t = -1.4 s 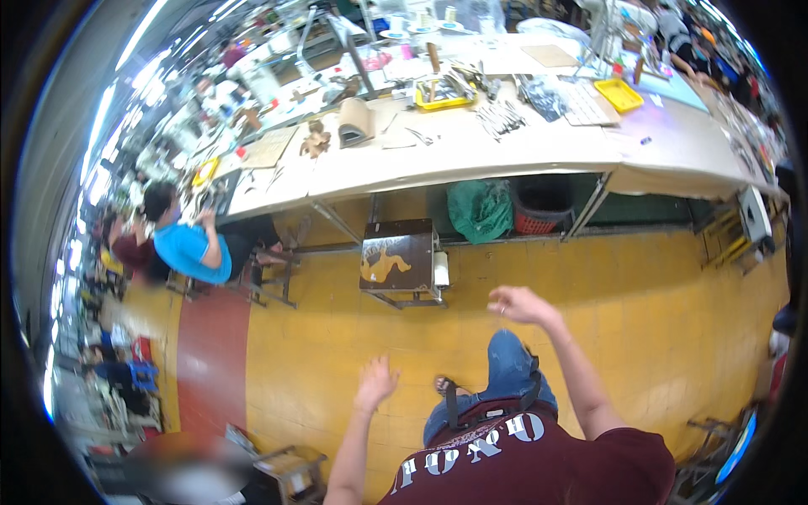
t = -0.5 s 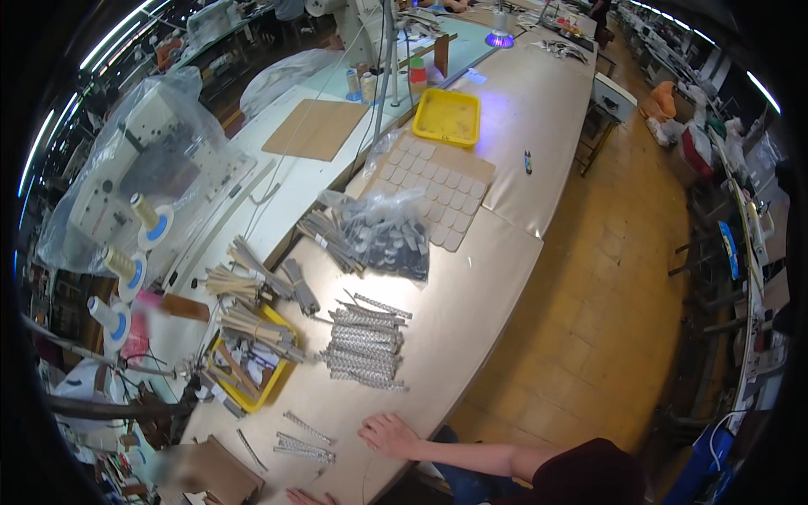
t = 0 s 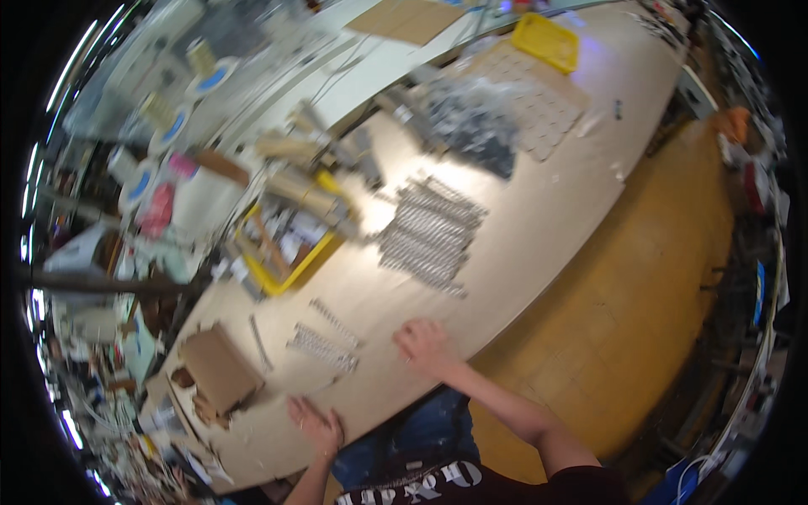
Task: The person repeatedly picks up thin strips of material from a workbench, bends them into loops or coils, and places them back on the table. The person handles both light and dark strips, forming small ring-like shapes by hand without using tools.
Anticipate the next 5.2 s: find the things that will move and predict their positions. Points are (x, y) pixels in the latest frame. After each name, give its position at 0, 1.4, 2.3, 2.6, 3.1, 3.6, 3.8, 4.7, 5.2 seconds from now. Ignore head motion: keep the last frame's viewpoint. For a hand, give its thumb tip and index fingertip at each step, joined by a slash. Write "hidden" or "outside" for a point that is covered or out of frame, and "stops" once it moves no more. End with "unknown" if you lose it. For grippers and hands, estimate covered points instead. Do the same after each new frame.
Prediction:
banded bundle of gray and tan strips: (244, 278) (244, 278) (225, 283) (237, 335) (257, 418) (239, 382) (246, 367) (246, 348) (215, 319)
left hand: (333, 411)/(298, 397) (371, 427)/(371, 420) (359, 433)/(362, 418) (358, 466)/(360, 441) (247, 419)/(260, 399) (236, 379)/(240, 358) (253, 373)/(246, 350) (254, 349)/(250, 333) (216, 315)/(222, 307)
right hand: (403, 350)/(399, 338) (279, 294)/(285, 282) (226, 270)/(211, 233) (229, 312)/(218, 266) (242, 396)/(229, 359) (266, 399)/(256, 378) (271, 382)/(264, 360) (263, 366)/(274, 364) (302, 361)/(318, 360)

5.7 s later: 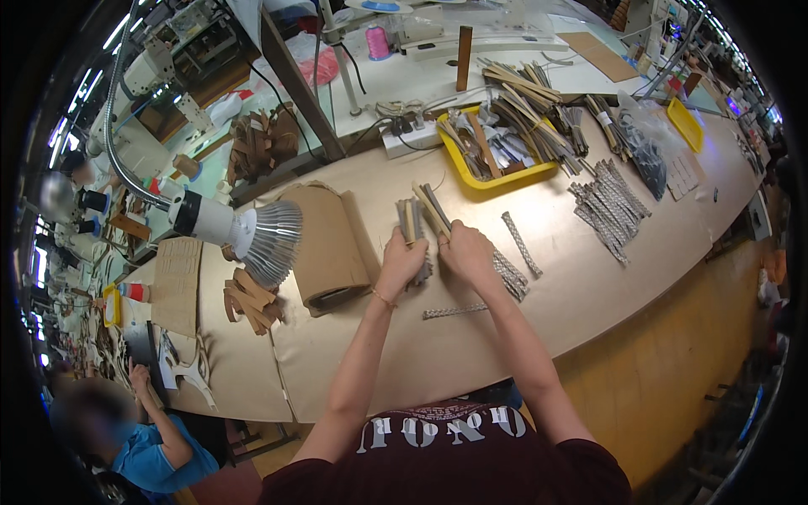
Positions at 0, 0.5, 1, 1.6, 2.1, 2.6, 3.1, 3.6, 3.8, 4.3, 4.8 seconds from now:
banded bundle of gray and tan strips: (413, 236) (387, 258) (398, 309) (414, 245) (422, 205) (421, 211) stops
loose bunch of gray and tan strips: (436, 215) (441, 305) (462, 246) (483, 277) (487, 289) stops
silver braided strip: (454, 311) (454, 311) (454, 311) (454, 311) (498, 213) (488, 221) (441, 295) (433, 366) (430, 366) (416, 339) (420, 339)
small bunch of silver braided strips: (508, 271) (508, 271) (508, 271) (508, 271) (516, 238) (519, 234) (533, 254) stops
left hand: (419, 241)/(411, 234) (395, 263)/(399, 236) (406, 314)/(412, 286) (433, 253)/(402, 225) (430, 231)/(416, 199) (450, 331)/(450, 309) (418, 345)/(413, 324) (416, 373)/(418, 357) (416, 388)/(419, 373) (444, 383)/(441, 348) (446, 383)/(446, 349)
right hand: (444, 236)/(457, 237) (450, 329)/(453, 325) (466, 276)/(464, 247) (490, 303)/(504, 292) (510, 224)/(516, 212) (505, 229)/(512, 213) (466, 292)/(463, 280) (476, 352)/(472, 337) (459, 375)/(465, 355) (460, 336)/(467, 334) (465, 346)/(473, 341)

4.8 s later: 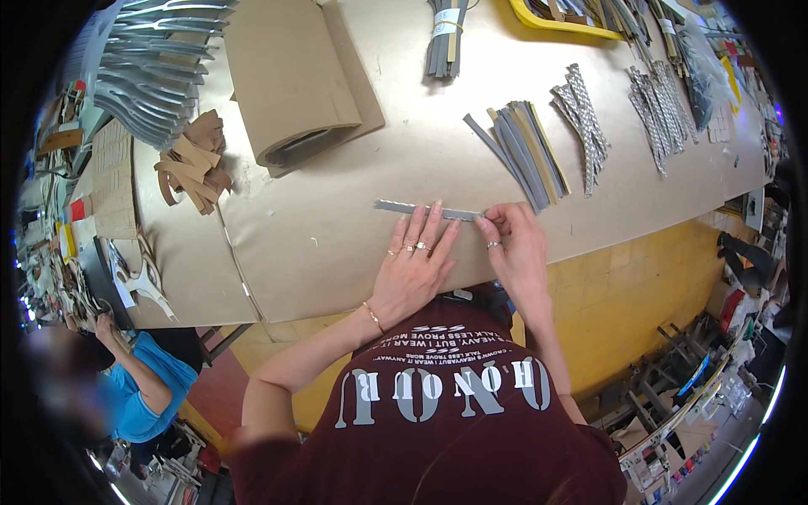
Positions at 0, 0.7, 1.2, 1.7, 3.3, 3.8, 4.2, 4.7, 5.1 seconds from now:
banded bundle of gray and tan strips: (444, 33) (444, 33) (444, 33) (444, 33) (444, 33) (444, 33) (437, 54) (420, 44) (427, 36)
loose bunch of gray and tan strips: (526, 155) (526, 155) (526, 155) (526, 155) (526, 155) (526, 155) (526, 155) (515, 150) (481, 125)
silver braided strip: (429, 210) (428, 209) (426, 210) (428, 209) (448, 189) (424, 160) stops
left hand: (448, 264)/(455, 221) (449, 253)/(444, 211) (449, 254)/(447, 214) (449, 252)/(466, 216) (394, 216)/(383, 178) (404, 212)/(401, 181) (409, 142)/(394, 107) (424, 40)/(391, 15) (497, 209)/(509, 158)
right hand: (482, 221)/(491, 216) (483, 220)/(491, 218) (482, 219)/(490, 216) (480, 241)/(483, 215) (452, 223)/(464, 211) (428, 80)/(489, 40) (433, 104)/(484, 48) (546, 172)/(557, 161) (521, 162)/(519, 158)

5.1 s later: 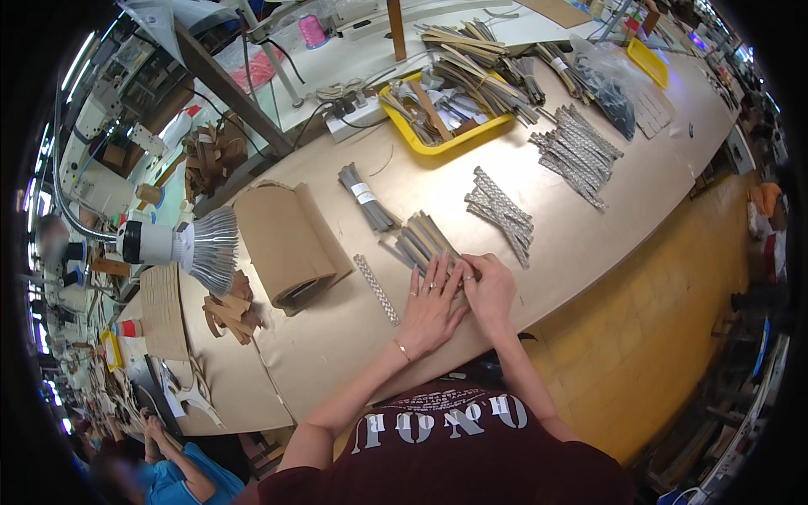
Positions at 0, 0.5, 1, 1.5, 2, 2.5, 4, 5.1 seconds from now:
loose bunch of gray and tan strips: (429, 246) (443, 231) stops
thin tan strip: hidden hidden hidden (441, 252) (417, 246) stops
thin gray adhesive strip: hidden hidden hidden hidden (483, 244) (423, 277) (409, 288) (440, 279)
left hand: (463, 307)/(458, 264) (463, 293)/(459, 252) (429, 273)/(429, 255) (451, 254)/(451, 239) (412, 231)/(410, 223) (410, 281)/(407, 265) (422, 309)/(431, 295) (423, 309)/(424, 297)
right hand: (465, 264)/(465, 260) (483, 252)/(485, 247) (494, 247)/(494, 248) (485, 244)/(486, 230) (519, 251)/(519, 243) (464, 279)/(467, 264) (446, 315)/(437, 314) (440, 310)/(437, 301)

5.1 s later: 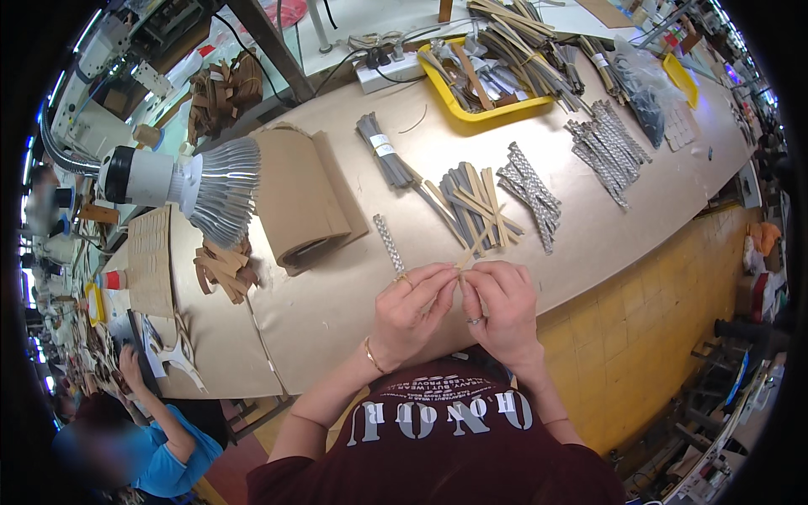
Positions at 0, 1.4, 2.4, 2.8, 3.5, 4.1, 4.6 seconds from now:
thin gray adhesive strip: (472, 252) (618, 313) (565, 320) stops
tan backing paper strip: (477, 242) (415, 246) (420, 247) (452, 253) stops
left hand: (449, 282)/(453, 270) (392, 246)/(397, 248) (418, 266)/(412, 264) (418, 274)/(415, 264) (433, 240)/(438, 221) (440, 280)/(466, 267) (445, 280)/(467, 265)
right hand: (466, 285)/(466, 276) (619, 299)/(615, 286) (522, 263)/(543, 243) (515, 241)/(518, 248) (474, 282)/(476, 286) (474, 298)/(471, 291) (476, 294)/(470, 289)

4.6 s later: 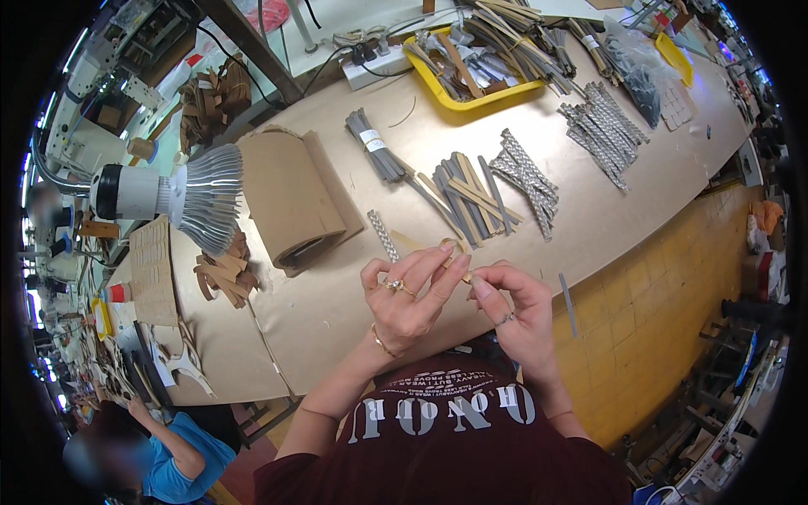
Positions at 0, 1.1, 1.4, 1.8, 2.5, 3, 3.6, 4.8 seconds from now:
thin gray adhesive strip: (432, 255) (460, 251) (463, 248) (462, 249) (453, 265) (434, 292) (443, 324) (573, 355)
tan backing paper strip: hidden hidden hidden hidden hidden hidden (412, 304) (386, 300)
left hand: (443, 273)/(463, 257) (447, 275)/(451, 260) (444, 276)/(449, 259) (444, 278)/(450, 259) (437, 285)/(444, 274) (424, 320)/(425, 310) (399, 305)/(407, 299) (362, 287)/(374, 281)
right hand: (474, 285)/(468, 281) (466, 280)/(467, 268) (463, 278)/(464, 269) (464, 278)/(466, 267) (454, 286)/(458, 282) (435, 323)/(438, 318) (464, 344)/(466, 334) (601, 357)/(601, 359)

